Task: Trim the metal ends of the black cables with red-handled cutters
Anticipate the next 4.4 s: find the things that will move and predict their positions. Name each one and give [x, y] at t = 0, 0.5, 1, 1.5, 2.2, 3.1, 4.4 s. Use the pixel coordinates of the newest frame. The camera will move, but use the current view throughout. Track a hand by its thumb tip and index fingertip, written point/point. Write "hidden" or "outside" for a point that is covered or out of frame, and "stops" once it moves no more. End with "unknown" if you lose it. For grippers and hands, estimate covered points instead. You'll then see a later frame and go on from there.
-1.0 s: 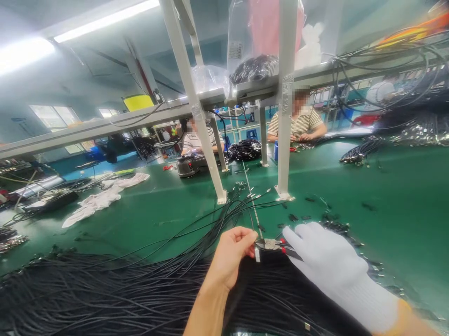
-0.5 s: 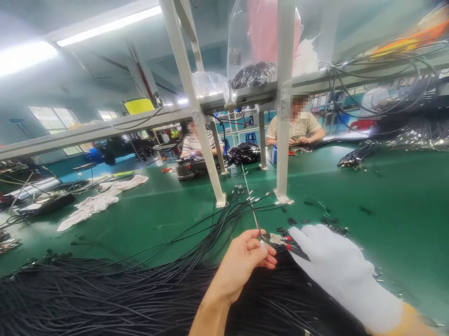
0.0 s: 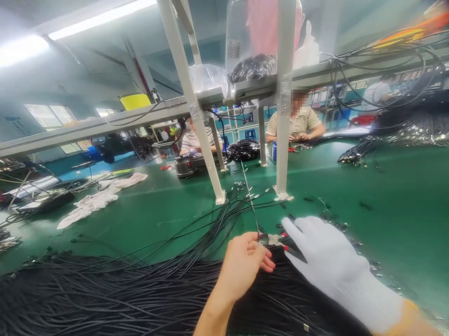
red-handled cutters: [282, 242] [281, 242] [281, 242] [279, 247] [283, 240] [300, 236] [294, 243]
black cable with metal end: [260, 239] [259, 238] [258, 237] [254, 242] [255, 228] hidden [284, 248]
left hand: [264, 249]/[270, 245] [264, 249]/[269, 246] [267, 244]/[270, 242] [258, 228]/[257, 236] [258, 229]/[254, 225] [265, 231]/[269, 232] [285, 256]/[293, 270]
right hand: [289, 241]/[286, 222] [288, 243]/[289, 228] [288, 242]/[289, 231] [285, 247]/[286, 232] [287, 245]/[291, 233] [300, 236]/[289, 234] [287, 241]/[274, 237]

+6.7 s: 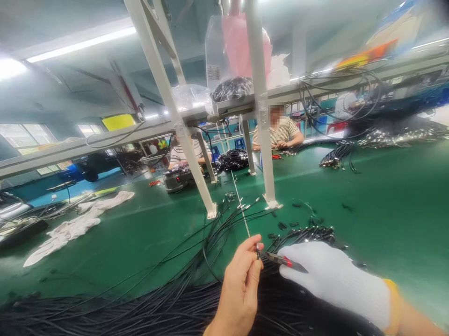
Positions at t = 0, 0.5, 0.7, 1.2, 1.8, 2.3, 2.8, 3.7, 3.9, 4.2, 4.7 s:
red-handled cutters: [286, 262] [282, 259] [282, 258] [290, 247] [280, 256] [279, 257] [279, 259] [285, 263] [286, 262] [282, 259] [280, 257]
black cable with metal end: [259, 255] [257, 253] [257, 253] [253, 248] [253, 251] [253, 254] [254, 257] [257, 256] stops
left hand: [258, 261]/[266, 276] [256, 256]/[264, 272] [257, 259]/[263, 274] [255, 255]/[263, 269] [256, 255]/[257, 275] [253, 258]/[258, 276] [253, 262]/[259, 281] [260, 262]/[255, 284] [260, 261]/[261, 279] [259, 253]/[261, 269] [255, 259]/[257, 277]
right hand: [282, 264]/[295, 273] [281, 262]/[282, 243] [282, 257]/[283, 238] [284, 251]/[288, 259] [280, 256]/[281, 233] [280, 256]/[280, 233] [280, 259]/[280, 237] [283, 265]/[295, 271] [284, 264]/[298, 274] [280, 260]/[285, 250] [280, 258]/[282, 232]

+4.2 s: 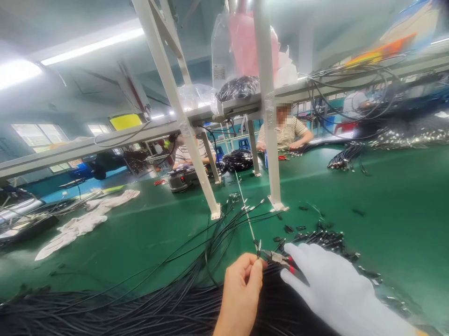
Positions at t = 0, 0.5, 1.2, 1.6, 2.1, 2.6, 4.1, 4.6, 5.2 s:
red-handled cutters: [288, 263] [286, 262] [287, 263] [288, 265] [293, 252] [289, 263] [293, 275] [291, 270] [289, 267]
black cable with metal end: [259, 255] [260, 256] [261, 257] [261, 258] [266, 257] [263, 264] [262, 262] [260, 259] [260, 255]
left hand: [265, 256]/[266, 273] [260, 263]/[262, 282] [258, 267]/[265, 276] [258, 269]/[265, 282] [268, 263]/[273, 276] [262, 269]/[263, 292] [255, 269]/[257, 258] [257, 265]/[260, 259] [263, 257]/[274, 269]
right hand: [286, 264]/[291, 254] [285, 262]/[288, 235] [287, 263]/[289, 240] [289, 265]/[294, 251] [288, 252]/[299, 262] [287, 262]/[286, 235] [291, 275]/[308, 292] [288, 269]/[303, 285] [285, 267]/[294, 280]

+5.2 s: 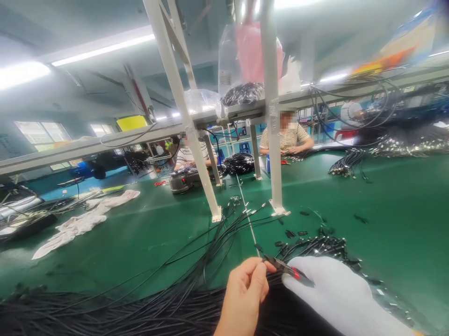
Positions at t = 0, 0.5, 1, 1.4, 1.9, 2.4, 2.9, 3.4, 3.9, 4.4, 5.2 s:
red-handled cutters: [293, 273] [292, 266] [293, 269] [293, 267] [292, 271] [299, 279] [298, 273] [295, 280] [297, 283] [298, 283] hidden
black cable with metal end: [264, 259] [266, 259] [266, 260] [265, 259] [268, 274] [271, 276] [271, 265] [265, 263] [265, 262] [269, 268] [273, 273]
left hand: [268, 261]/[278, 274] [272, 263]/[278, 278] [269, 266]/[279, 284] [270, 263]/[279, 276] [265, 276]/[280, 299] [267, 280]/[267, 312] [263, 272]/[271, 273] [281, 271]/[262, 261] [276, 265]/[267, 262] [277, 274]/[270, 257] [278, 277]/[276, 274]
right hand: [289, 272]/[297, 286] [291, 266]/[294, 248] [290, 269]/[299, 265] [292, 266]/[303, 270] [298, 268]/[286, 245] [296, 280]/[313, 289] [295, 274]/[316, 288] [285, 279]/[303, 297] [289, 283]/[311, 305] [295, 301]/[310, 331] [292, 270]/[288, 284]

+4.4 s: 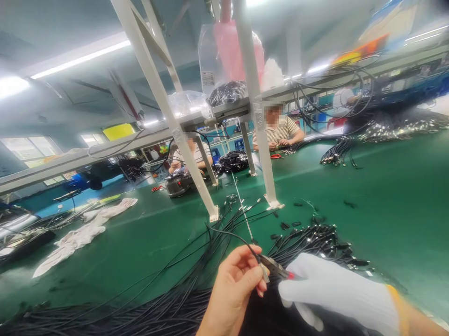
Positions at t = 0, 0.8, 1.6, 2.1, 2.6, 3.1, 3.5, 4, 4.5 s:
red-handled cutters: [287, 273] hidden [290, 246] stops
black cable with metal end: [260, 262] [263, 267] [266, 267] [273, 269] [270, 268] [269, 265] [266, 265] [274, 241] [279, 281]
left hand: [266, 267]/[261, 252] [267, 270]/[265, 267] [272, 264]/[267, 276] [270, 272]/[276, 287] [271, 271]/[271, 282] [269, 268]/[271, 277] [260, 267]/[266, 279] [251, 252]/[254, 245] [239, 251]/[244, 236]
right hand: [286, 290]/[300, 316] [282, 262]/[280, 275] [287, 267]/[276, 261] [279, 274]/[295, 296] [271, 273]/[280, 298] [275, 276]/[284, 295] [279, 277]/[280, 285] [283, 246]/[290, 274] [282, 283]/[307, 318]

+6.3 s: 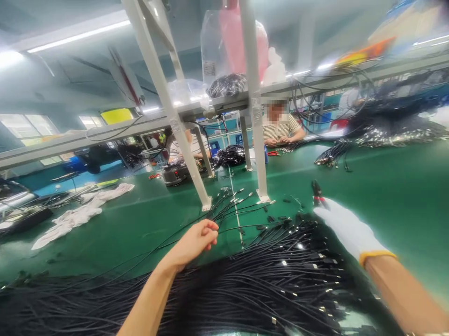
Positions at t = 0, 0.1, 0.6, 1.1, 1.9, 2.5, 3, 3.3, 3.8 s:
red-handled cutters: hidden [315, 198] [305, 196] [280, 221] [275, 233] [267, 236] [260, 239] stops
black cable with metal end: [258, 227] [259, 227] [283, 220] [273, 237] [233, 238] [229, 239] [234, 239] [236, 236] [239, 235]
left hand: [220, 233]/[221, 232] [232, 225]/[233, 224] [242, 217]/[247, 221] [225, 218]/[231, 215] [229, 231]/[231, 232] [225, 230]/[227, 234] [230, 231]/[231, 236] [231, 231]/[232, 235] [234, 232]/[233, 234]

